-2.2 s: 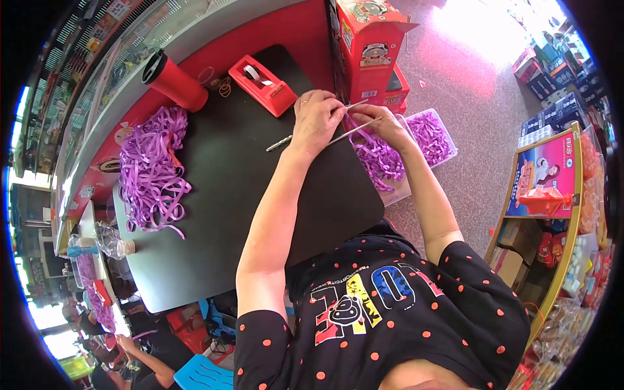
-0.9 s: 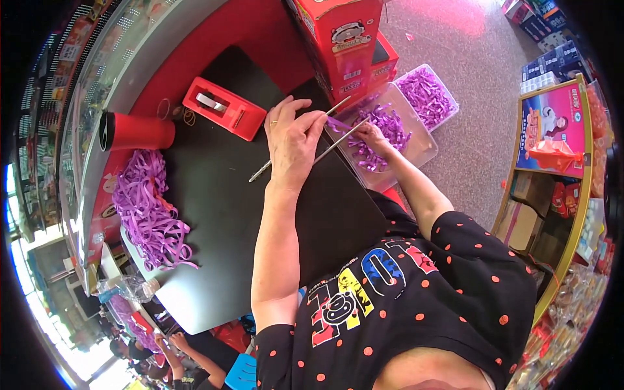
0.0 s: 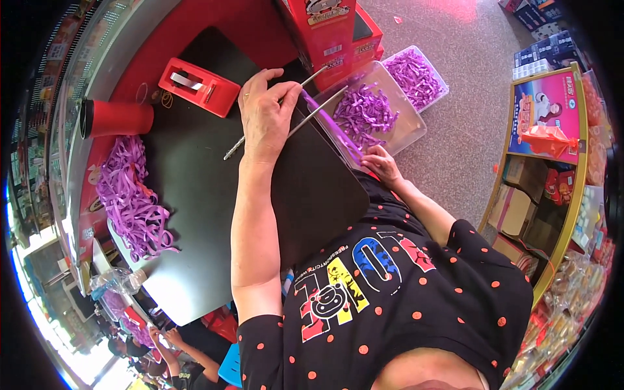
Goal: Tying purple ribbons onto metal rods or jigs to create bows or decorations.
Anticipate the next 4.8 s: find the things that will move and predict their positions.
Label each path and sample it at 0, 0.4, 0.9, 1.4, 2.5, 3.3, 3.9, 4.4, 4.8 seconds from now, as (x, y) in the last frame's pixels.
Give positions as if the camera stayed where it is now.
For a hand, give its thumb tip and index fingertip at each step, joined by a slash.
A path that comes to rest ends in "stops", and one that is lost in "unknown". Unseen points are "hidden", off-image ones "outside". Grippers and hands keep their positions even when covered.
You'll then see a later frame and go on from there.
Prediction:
purple ribbon loop: (331, 127) (349, 146) (356, 144) (379, 148) (282, 67) (319, 104) (331, 124) (323, 120) (309, 86)
left hand: (297, 90)/(294, 86) (294, 85)/(291, 80) (297, 81)/(295, 78) (298, 80)/(295, 78) (298, 98)/(297, 91) (294, 97)/(295, 84) (294, 96)/(295, 83) (295, 95)/(301, 82) (320, 105)/(311, 90)
right hand: (363, 165)/(362, 159) (393, 206)/(391, 200) (404, 209)/(404, 199) (451, 260)/(456, 229) (256, 3)/(242, 8) (350, 139)/(341, 134) (383, 177)/(375, 165) (386, 167)/(362, 140) (355, 9)/(308, 27)

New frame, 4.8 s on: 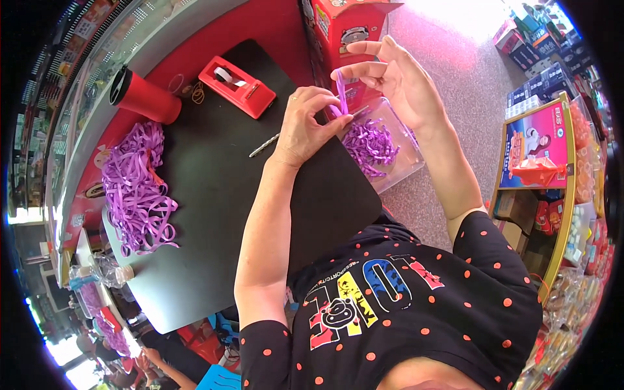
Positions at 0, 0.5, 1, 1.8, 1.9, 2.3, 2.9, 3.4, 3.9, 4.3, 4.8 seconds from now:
purple ribbon loop: (341, 97) (343, 91) (342, 91) (350, 92) (347, 93) (350, 97) (350, 99) (349, 99) (362, 106) (363, 124) (362, 110)
left hand: (344, 119)/(338, 105) (343, 119)/(339, 112) (342, 118)/(337, 111) (347, 121)/(344, 114) (346, 122)/(344, 115) (344, 121)/(340, 114) (343, 121)/(341, 116) (343, 121)/(341, 115) (343, 120)/(342, 114) (343, 120)/(342, 114) (347, 125)/(348, 118)
right hand: (390, 39)/(351, 49) (360, 58)/(347, 47) (359, 59)/(346, 46) (357, 75)/(352, 53) (361, 71)/(356, 53) (363, 80)/(359, 67) (369, 94)/(362, 79) (371, 99)/(370, 90) (386, 93)/(378, 89) (387, 127)/(383, 128) (387, 111)/(376, 103)

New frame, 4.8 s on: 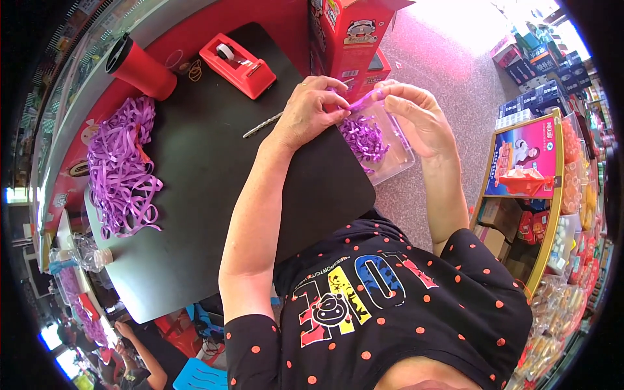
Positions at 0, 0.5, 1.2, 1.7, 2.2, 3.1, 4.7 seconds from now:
purple ribbon loop: (364, 100) (361, 87) (365, 101) (371, 97) (364, 106) (361, 83) (338, 101)
left hand: (346, 115)/(347, 108) (350, 107)/(350, 99) (345, 104)/(346, 97) (348, 105)/(348, 99) (346, 105)/(346, 99) (348, 106)/(349, 99) (317, 81)/(321, 65)
right hand: (391, 102)/(380, 93) (380, 81)/(370, 73) (383, 94)/(377, 79) (403, 100)/(394, 82) (381, 114)/(373, 111) (375, 76)/(370, 67) (335, 61)/(321, 68)

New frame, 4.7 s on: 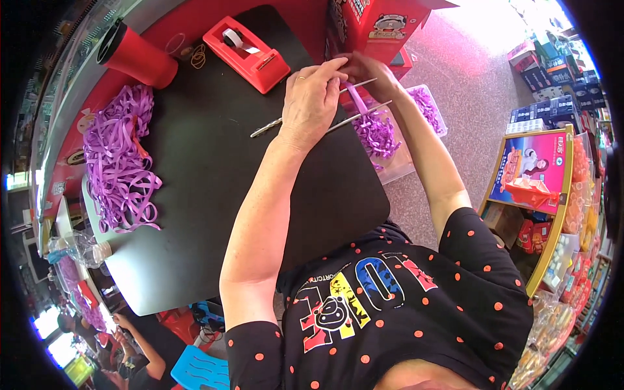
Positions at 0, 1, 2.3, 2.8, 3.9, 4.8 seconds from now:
purple ribbon loop: (357, 99) (356, 100) (362, 99) (370, 98) (366, 105) (362, 103)
piece of clear tape: hidden hidden hidden (266, 41) (281, 57) (374, 111)
left hand: (337, 77)/(343, 60) (378, 132)/(389, 134) (356, 108)/(379, 106) (365, 113)/(392, 106) (360, 111)/(386, 100) (376, 117)/(384, 107)
right hand: (355, 54)/(338, 60) (377, 95)/(369, 93) (296, 22)/(289, 17) (273, 37)/(281, 43) (289, 58)/(294, 62) (381, 102)/(379, 107)

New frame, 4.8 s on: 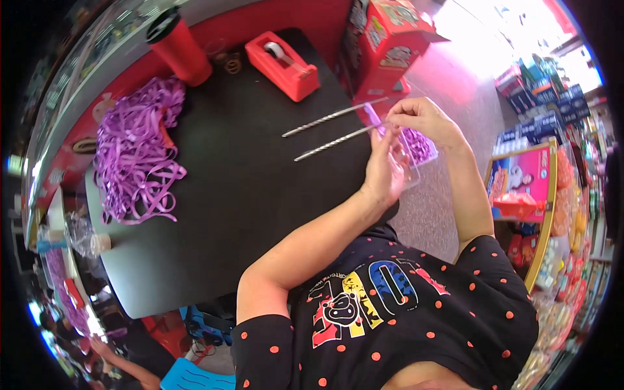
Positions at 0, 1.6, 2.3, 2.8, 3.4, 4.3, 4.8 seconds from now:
left hand: (386, 129)/(391, 122) (404, 148)/(383, 122) (405, 150)/(380, 124) (402, 151)/(378, 130) (404, 155)/(379, 123) (402, 158)/(380, 122) (400, 159)/(381, 124)
right hand: (391, 116)/(388, 122) (370, 114)/(372, 115) (383, 110)/(371, 113) (365, 122)/(352, 123) (375, 115)/(369, 118) (383, 106)/(377, 111) (374, 114)/(367, 117)

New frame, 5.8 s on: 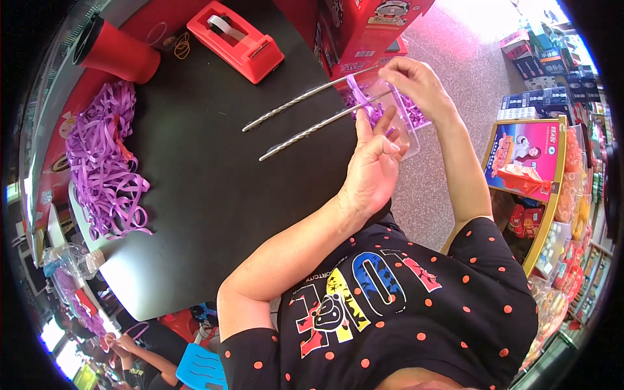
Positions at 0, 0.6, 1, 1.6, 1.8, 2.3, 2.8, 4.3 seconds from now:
purple ribbon loop: (359, 95) (360, 93) (353, 95) (364, 77) (419, 81) hidden hidden hidden
left hand: (394, 148)/(369, 100) (397, 147)/(369, 97) (396, 144)/(378, 102) outside outside outside (292, 363)/(322, 336) (137, 206)/(129, 205)
right hand: (381, 77)/(382, 78) (369, 82)/(370, 81) (362, 72)/(363, 65) (352, 69)/(350, 67) (404, 72)/(402, 70) (396, 156)/(392, 156) (400, 136)/(394, 133) (404, 130)/(398, 120)

